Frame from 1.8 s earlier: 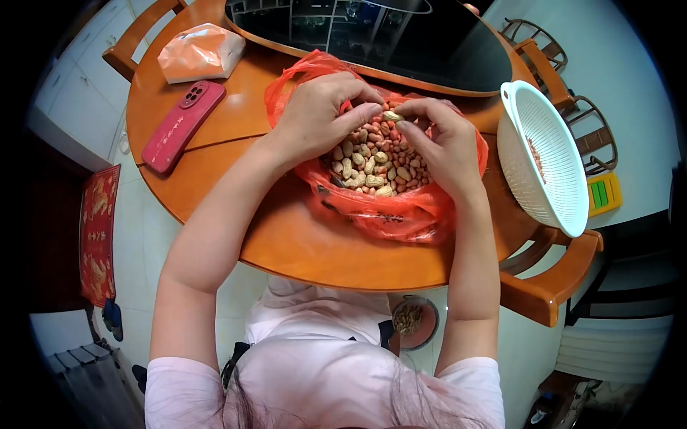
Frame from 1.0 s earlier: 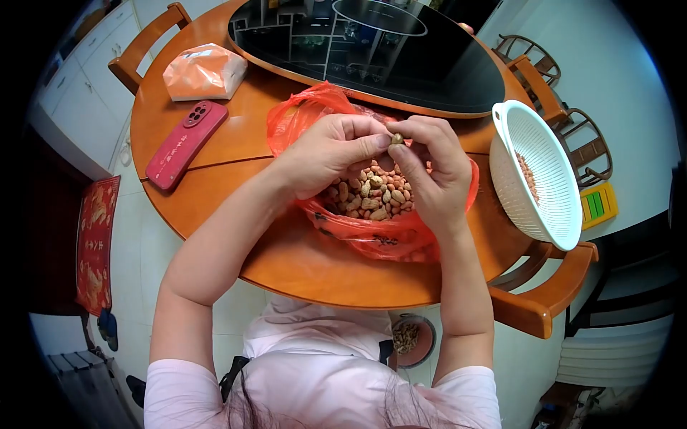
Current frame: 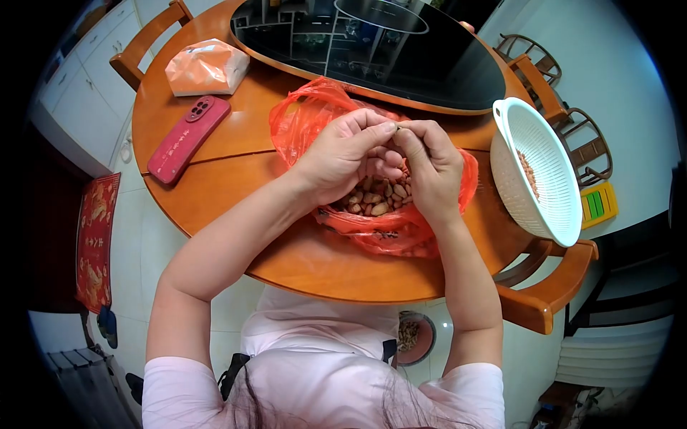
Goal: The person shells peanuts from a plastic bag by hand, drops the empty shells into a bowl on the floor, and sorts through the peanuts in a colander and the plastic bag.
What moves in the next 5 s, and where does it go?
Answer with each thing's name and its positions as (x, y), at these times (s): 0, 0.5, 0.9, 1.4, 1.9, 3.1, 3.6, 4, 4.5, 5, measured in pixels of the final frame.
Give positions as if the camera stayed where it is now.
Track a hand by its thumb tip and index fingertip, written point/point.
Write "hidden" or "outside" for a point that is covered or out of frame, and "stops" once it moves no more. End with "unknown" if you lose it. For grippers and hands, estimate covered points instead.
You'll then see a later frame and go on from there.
peanut in shell: (398, 128) (390, 136) (376, 126) (354, 121) hidden hidden hidden hidden hidden hidden
left hand: (387, 122)/(394, 128) (389, 139)/(397, 125) (366, 118)/(387, 115) (363, 96)/(368, 110) (385, 129)/(387, 133) (392, 126)/(399, 138) (392, 135)/(393, 141) (386, 125)/(393, 136) (388, 126)/(395, 136) (388, 129)/(398, 128)
right hand: (400, 134)/(396, 131) (430, 123)/(416, 122) (425, 137)/(411, 130) (382, 174)/(387, 162) (396, 150)/(401, 132) (396, 147)/(398, 138) (400, 146)/(408, 134) (400, 144)/(403, 126) stops

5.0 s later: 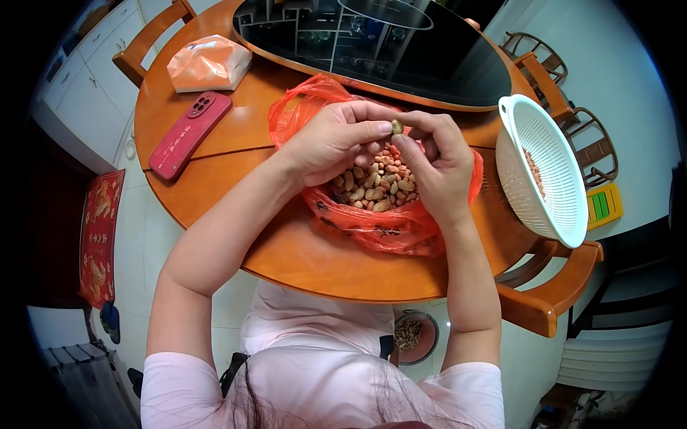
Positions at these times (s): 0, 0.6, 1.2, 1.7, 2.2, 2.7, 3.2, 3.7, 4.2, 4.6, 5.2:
peanut in shell: (396, 128) (390, 135) (388, 134) (387, 136) (392, 134) (392, 142) (389, 146) (400, 140) (406, 127) hidden hidden
left hand: (390, 123)/(400, 123) (386, 135)/(384, 130) (387, 135)/(382, 129) (385, 134)/(381, 130) (386, 143)/(384, 132) (384, 148)/(381, 138) (384, 154)/(384, 141) (393, 149)/(386, 135) (386, 123)/(390, 127) (371, 116)/(367, 115) (374, 126)/(373, 111)
right hand: (399, 140)/(405, 120) (393, 148)/(397, 128) (393, 144)/(393, 130) (394, 142)/(391, 127) (398, 137)/(395, 120) (396, 149)/(388, 141) (394, 152)/(398, 151) (409, 145)/(400, 142) (415, 133)/(411, 121) (442, 124)/(422, 120) (417, 119)/(417, 109)

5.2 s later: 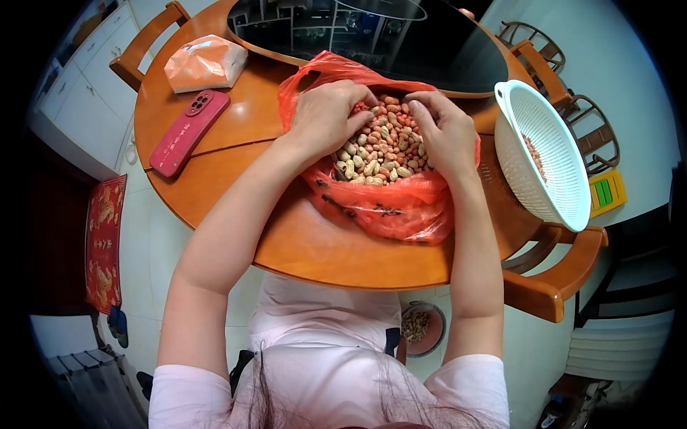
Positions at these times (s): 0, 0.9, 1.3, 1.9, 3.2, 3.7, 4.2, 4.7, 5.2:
left hand: (370, 115)/(369, 100) (390, 113)/(390, 109) (392, 103)/(390, 110) (389, 115)/(391, 108) (382, 126)/(380, 119) (390, 126)/(387, 118) (380, 116)/(384, 110) (382, 112)/(379, 112) (382, 94)/(381, 102)
right hand: (413, 106)/(413, 97) (395, 122)/(394, 115) (393, 127)/(402, 126) (399, 119)/(393, 114) (394, 127)/(401, 129) (396, 124)/(396, 128) (420, 106)/(398, 112) (389, 124)/(387, 109) (396, 118)/(398, 102)

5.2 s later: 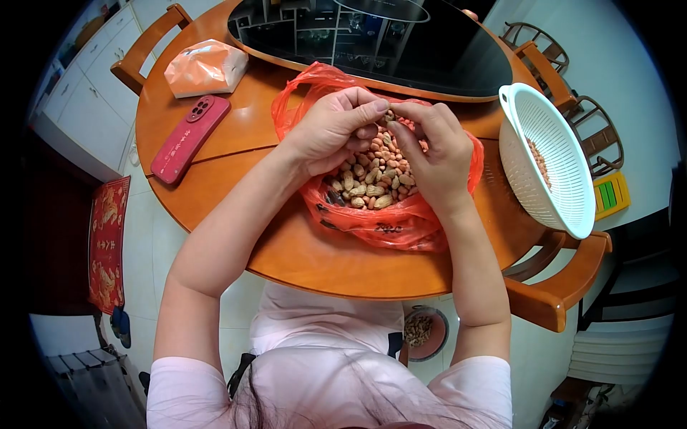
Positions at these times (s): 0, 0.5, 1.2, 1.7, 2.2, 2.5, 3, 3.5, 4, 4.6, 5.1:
peanut in shell: (389, 115) (390, 121) (376, 105) (364, 101) hidden hidden hidden hidden hidden hidden hidden
peanut in shell: hidden hidden hidden hidden (401, 105) (395, 107) (398, 111) (401, 121) (397, 115) (404, 114) (425, 109)
left hand: (383, 101)/(382, 109) (386, 104)/(385, 113) (367, 86)/(386, 96) (352, 80)/(374, 96) (385, 106)/(392, 102) (388, 107)/(387, 107) (391, 106)/(393, 120) (387, 105)/(390, 135) (388, 103)/(396, 135) (393, 109)/(396, 130) (384, 137)/(385, 115)
right hand: (397, 125)/(399, 109) (392, 130)/(401, 120) (402, 123)/(405, 115) (404, 129)/(399, 118) (409, 109)/(406, 98) (401, 117)/(399, 106) (403, 117)/(396, 103) (396, 128)/(397, 127) (398, 121)/(393, 123) (416, 107)/(394, 108) (435, 100)/(412, 103)

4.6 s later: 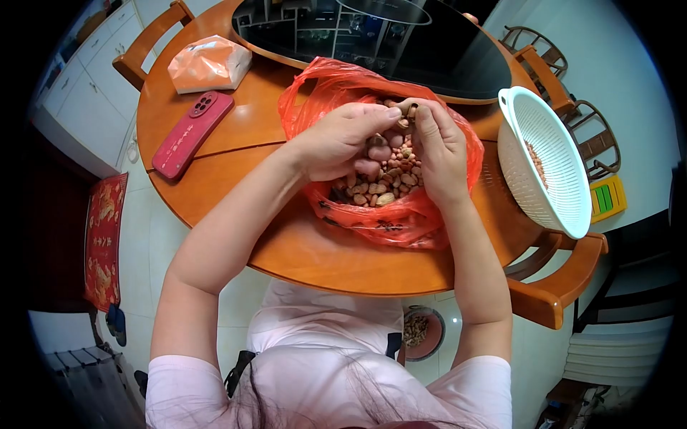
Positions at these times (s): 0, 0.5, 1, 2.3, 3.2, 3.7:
peanut in shell: (409, 114) (428, 110) hidden hidden hidden hidden
peanut in shell: hidden hidden hidden (388, 109) (404, 110) (411, 118)
left hand: (398, 108)/(400, 129) (387, 136)/(390, 115) (360, 88)/(371, 91) (384, 112)/(387, 110) (396, 110)/(397, 112) (395, 100)/(402, 112)
right hand: (420, 108)/(399, 107) (438, 101)/(416, 103) (416, 112)/(403, 117) (406, 129)/(409, 119) (405, 119)/(402, 96) (407, 127)/(412, 123)

